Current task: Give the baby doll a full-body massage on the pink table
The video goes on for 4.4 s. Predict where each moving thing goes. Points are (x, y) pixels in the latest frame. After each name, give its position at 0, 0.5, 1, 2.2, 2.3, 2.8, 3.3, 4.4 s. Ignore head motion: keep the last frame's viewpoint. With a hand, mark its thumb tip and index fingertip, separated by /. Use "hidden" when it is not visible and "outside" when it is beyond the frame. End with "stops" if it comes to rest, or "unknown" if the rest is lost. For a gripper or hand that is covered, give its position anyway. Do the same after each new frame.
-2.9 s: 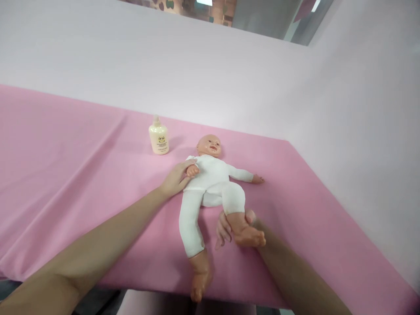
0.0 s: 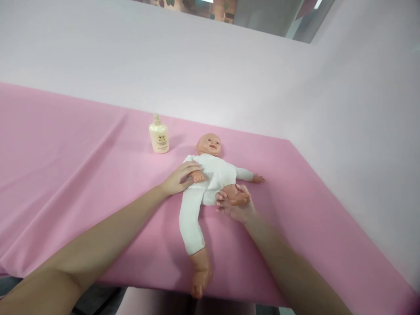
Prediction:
left hand: (196, 179)/(202, 168) (195, 175)/(198, 165) (162, 149)/(165, 147) (191, 171)/(193, 160) (196, 179)/(202, 169) (197, 179)/(202, 169) (165, 149)/(164, 145) (188, 169)/(189, 158)
right hand: (237, 184)/(228, 194) (236, 184)/(228, 196) (243, 235)/(226, 246) (243, 186)/(233, 204) (234, 182)/(227, 197) (233, 182)/(225, 197) (248, 231)/(227, 242) (259, 209)/(237, 220)

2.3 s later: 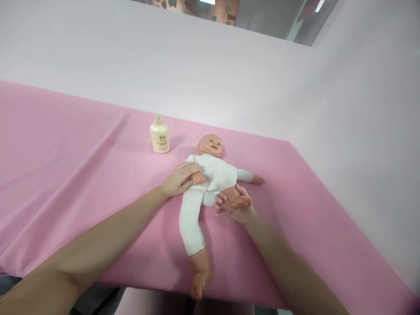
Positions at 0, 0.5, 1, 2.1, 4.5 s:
left hand: (196, 180)/(202, 169) (197, 180)/(202, 169) (165, 149)/(164, 146) (188, 169)/(190, 158) (186, 162)/(183, 155)
right hand: (235, 183)/(228, 198) (233, 183)/(226, 198) (249, 232)/(226, 243) (259, 210)/(237, 222) (251, 190)/(235, 208)

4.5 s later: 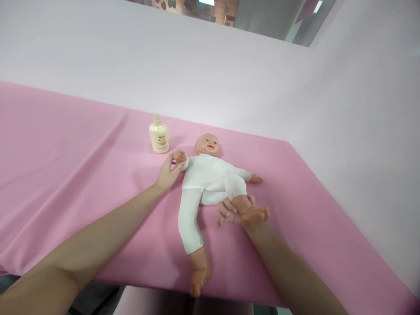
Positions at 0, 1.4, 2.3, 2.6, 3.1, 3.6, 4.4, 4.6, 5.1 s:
left hand: (185, 162)/(182, 154) (166, 150)/(166, 149) (174, 155)/(172, 148) (193, 173)/(192, 163) (196, 179)/(201, 169) (185, 163)/(183, 156) (162, 150)/(165, 149) (165, 150)/(166, 147) (195, 178)/(197, 167)

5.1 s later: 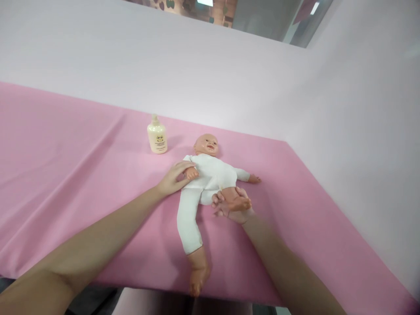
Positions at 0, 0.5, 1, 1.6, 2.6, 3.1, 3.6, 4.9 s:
left hand: (193, 177)/(195, 167) (194, 178)/(197, 168) (180, 159)/(178, 152) (163, 151)/(166, 150) (192, 179)/(197, 169) (189, 171)/(188, 162) (171, 153)/(171, 150) (192, 175)/(192, 166)
right hand: (237, 186)/(225, 198) (232, 181)/(223, 195) (241, 215)/(217, 228) (229, 247)/(224, 250) (229, 185)/(218, 198) (232, 189)/(218, 203) (226, 218)/(210, 224) (230, 201)/(214, 215)

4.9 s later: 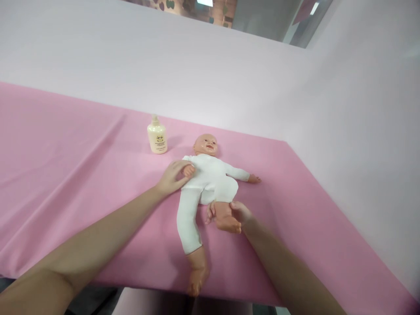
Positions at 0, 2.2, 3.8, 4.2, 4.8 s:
left hand: (191, 175)/(192, 166) (188, 167)/(186, 161) (187, 167)/(185, 163) (187, 166)/(184, 164) (191, 174)/(192, 165)

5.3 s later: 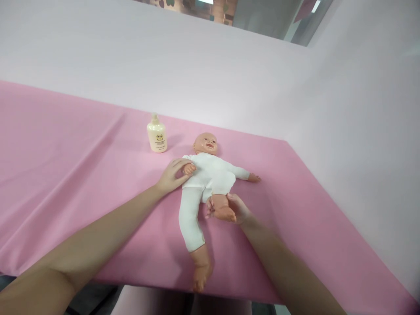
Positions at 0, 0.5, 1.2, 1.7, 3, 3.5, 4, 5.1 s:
left hand: (191, 173)/(192, 163) (191, 170)/(190, 162) (190, 170)/(190, 162) (191, 176)/(195, 166) (184, 162)/(183, 158) (171, 153)/(169, 145) (186, 166)/(186, 160) (187, 166)/(186, 160)
right hand: (227, 192)/(211, 203) (224, 198)/(209, 207) (224, 202)/(208, 208) (229, 182)/(219, 195) (229, 208)/(211, 217) (226, 231)/(213, 216) unknown

